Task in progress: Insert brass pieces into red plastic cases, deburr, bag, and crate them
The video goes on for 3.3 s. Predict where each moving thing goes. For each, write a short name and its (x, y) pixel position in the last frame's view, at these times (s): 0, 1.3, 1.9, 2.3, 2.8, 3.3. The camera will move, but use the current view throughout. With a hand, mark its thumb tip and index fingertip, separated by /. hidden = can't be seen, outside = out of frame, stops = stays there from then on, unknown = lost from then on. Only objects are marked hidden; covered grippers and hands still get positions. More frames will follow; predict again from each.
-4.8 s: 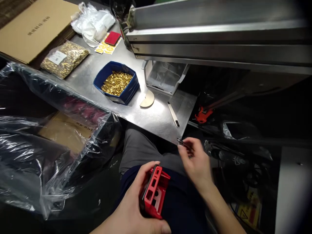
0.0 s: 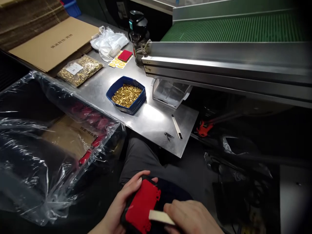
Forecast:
red plastic case with black rim: (142, 205) (148, 214) (149, 214) (145, 217) (144, 219) (145, 214)
beige half-round deburring disc: hidden (157, 227) (155, 219) (161, 228) (162, 227) (155, 217)
left hand: (141, 178)/(148, 172) (151, 180)/(158, 186) (152, 181)/(159, 186) (150, 182)/(158, 186) (151, 183)/(157, 188) (149, 181)/(155, 184)

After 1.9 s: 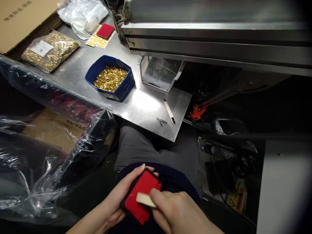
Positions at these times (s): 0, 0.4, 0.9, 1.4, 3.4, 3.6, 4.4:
red plastic case with black rim: (141, 196) (137, 199) (137, 201) (138, 197) hidden (115, 178) (108, 177)
beige half-round deburring disc: (146, 200) (153, 206) (154, 207) (146, 201) (145, 121) (136, 103) (136, 103)
orange air blow gun: (197, 112) (197, 112) (197, 112) (197, 112) (197, 112) (197, 112) (181, 169)
right hand: (160, 211)/(156, 209) (158, 215)/(154, 211) (158, 212)/(154, 210) (153, 205)/(150, 202) (153, 118)/(157, 118) (169, 103)/(166, 100) (183, 152)/(183, 149)

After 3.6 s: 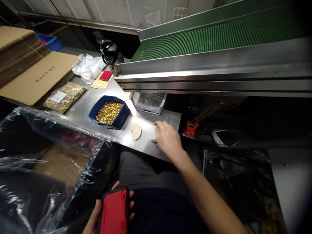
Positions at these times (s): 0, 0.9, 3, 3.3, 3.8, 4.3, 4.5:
red plastic case with black rim: (115, 211) (108, 211) (122, 192) (135, 166) (142, 142) stops
orange air blow gun: (191, 128) (181, 194) (191, 128) stops
small clear plastic bag: hidden hidden hidden hidden hidden (139, 102) (131, 106)
left hand: (100, 196)/(115, 186) (99, 208)/(109, 191) (118, 180)/(122, 168) (127, 154)/(132, 150) (134, 132)/(135, 130) (129, 160)/(124, 148) (119, 149)/(117, 136)
right hand: (158, 128)/(156, 125) (180, 174)/(180, 170) (194, 130)/(197, 125) (192, 153)/(190, 151) (140, 109)/(142, 108) (137, 102)/(141, 100) (134, 113)/(134, 117)

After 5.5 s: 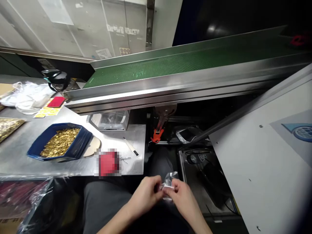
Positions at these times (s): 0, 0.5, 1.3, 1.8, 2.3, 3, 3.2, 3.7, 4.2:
red plastic case with black rim: (109, 163) (109, 163) (104, 170) (116, 218) (124, 195) (125, 202) (122, 211) (121, 207) (115, 219)
small clear plastic bag: (169, 184) (140, 193) (100, 212) (111, 201) (116, 190) (122, 202) (120, 210) (121, 205) (116, 216)
left hand: (161, 193)/(158, 193) (126, 194)/(122, 197) (88, 214)/outside (102, 211)/(101, 227) (112, 211)/(115, 217) (122, 219)/(127, 225) (121, 219)/(127, 219) (123, 222)/(125, 187) (110, 233)/(118, 194)
right hand: (166, 187)/(172, 193) (154, 191)/(151, 193) (104, 177)/(111, 177) (126, 226)/(124, 226) (128, 203)/(131, 200) (120, 207)/(127, 221) (117, 210)/(122, 228) (131, 218)/(128, 211) outside

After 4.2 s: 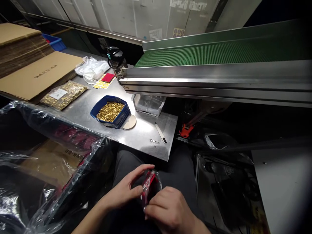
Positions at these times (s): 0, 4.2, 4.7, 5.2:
left hand: (148, 195)/(152, 168) (127, 106)/(123, 105) (111, 106)/(110, 107) (148, 129)/(147, 129)

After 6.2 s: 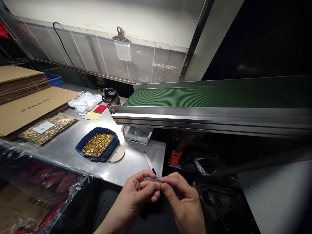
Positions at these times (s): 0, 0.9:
left hand: (157, 185)/(155, 178) (165, 185)/(158, 175)

